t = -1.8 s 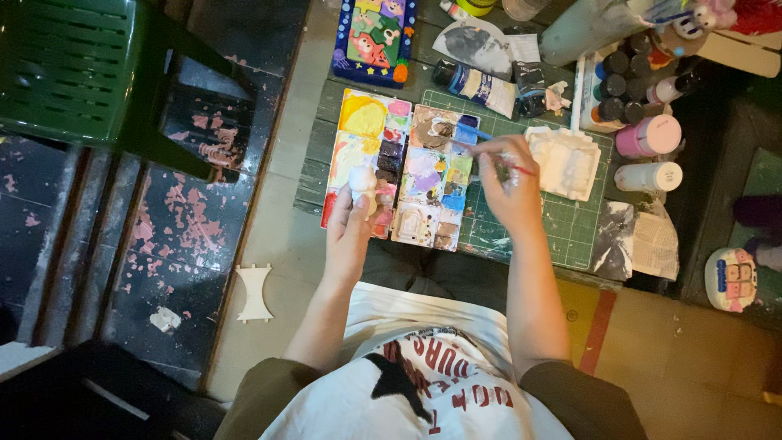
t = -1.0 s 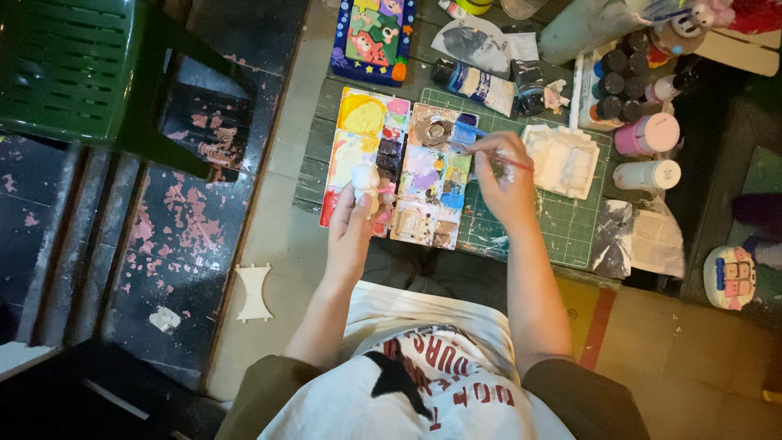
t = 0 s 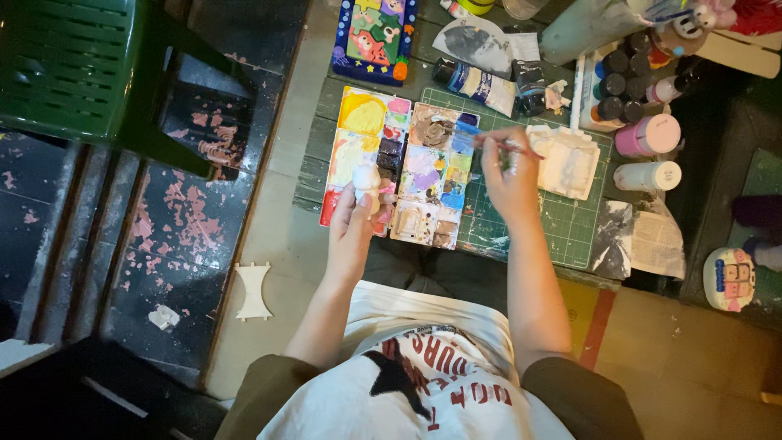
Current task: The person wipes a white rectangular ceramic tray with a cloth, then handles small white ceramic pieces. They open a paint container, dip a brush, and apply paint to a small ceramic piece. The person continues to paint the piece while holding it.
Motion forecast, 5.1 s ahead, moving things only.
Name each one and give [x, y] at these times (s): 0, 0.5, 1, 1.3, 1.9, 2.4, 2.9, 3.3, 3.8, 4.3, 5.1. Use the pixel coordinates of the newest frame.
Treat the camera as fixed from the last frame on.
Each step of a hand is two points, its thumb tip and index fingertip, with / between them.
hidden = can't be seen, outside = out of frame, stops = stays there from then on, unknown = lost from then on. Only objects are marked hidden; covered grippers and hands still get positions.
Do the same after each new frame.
red-handled paintbrush: [501, 145] [491, 145] [492, 142] [486, 145] [485, 145] [489, 142] [489, 136] [483, 155] [483, 159] [480, 158] [475, 167]
right hand: [488, 142]/[486, 142] [477, 146]/[479, 139] [480, 141]/[483, 141] [473, 144]/[476, 142] [473, 145]/[475, 141] [479, 139]/[477, 139] [478, 136]/[479, 134] [471, 152]/[473, 143] [473, 155]/[469, 148] [471, 158]/[468, 150] [473, 168]/[470, 152]

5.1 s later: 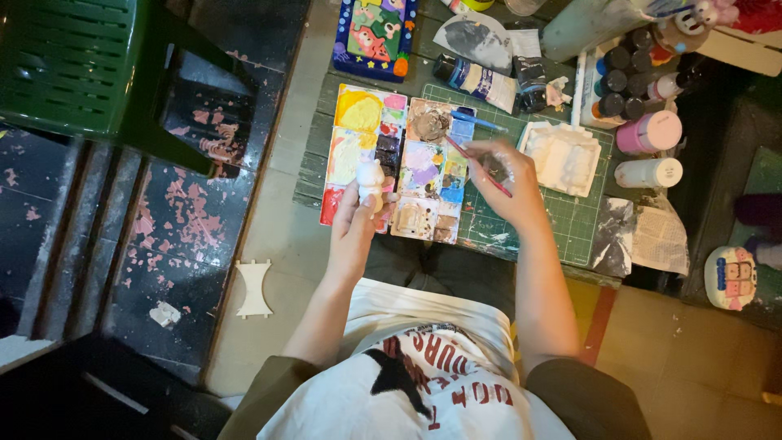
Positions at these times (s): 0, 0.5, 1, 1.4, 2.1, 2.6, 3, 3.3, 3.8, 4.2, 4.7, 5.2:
red-handled paintbrush: [475, 165] [477, 165] [478, 166] [472, 161] [469, 156] [464, 152] [480, 134] [472, 142] [478, 133] [477, 135] [472, 141] [483, 133]
right hand: [473, 166]/[470, 150] [475, 166]/[472, 156] [480, 170]/[474, 163] [469, 168]/[461, 158] [464, 161]/[459, 150] [459, 149]/[452, 139] [469, 136]/[466, 130] [462, 142]/[458, 138] [474, 135]/[469, 131] [473, 135]/[468, 131] [463, 140]/[460, 139] [473, 130]/[471, 127]

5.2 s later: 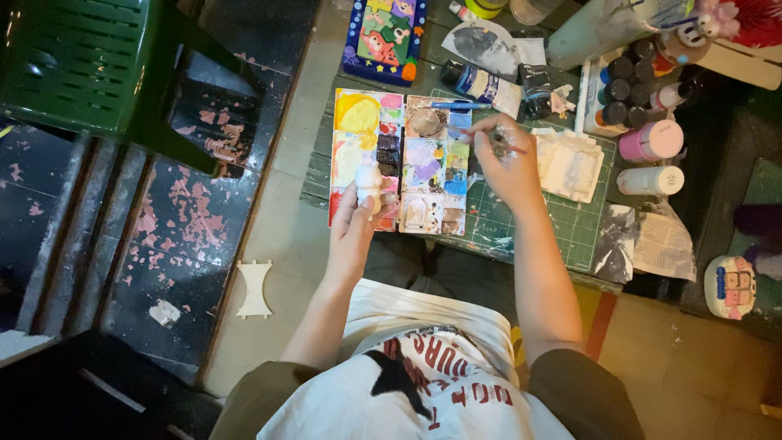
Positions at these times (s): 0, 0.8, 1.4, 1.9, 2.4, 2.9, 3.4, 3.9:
red-handled paintbrush: [486, 138] [473, 158] [471, 152] [469, 162] [472, 152] [476, 141] stops
right hand: [477, 135]/[475, 133] [469, 159]/[469, 153] [469, 156]/[465, 145] [464, 164]/[459, 154] [465, 152]/[462, 145] [473, 138]/[471, 140] [470, 147]/[465, 144] [469, 144]/[465, 145]

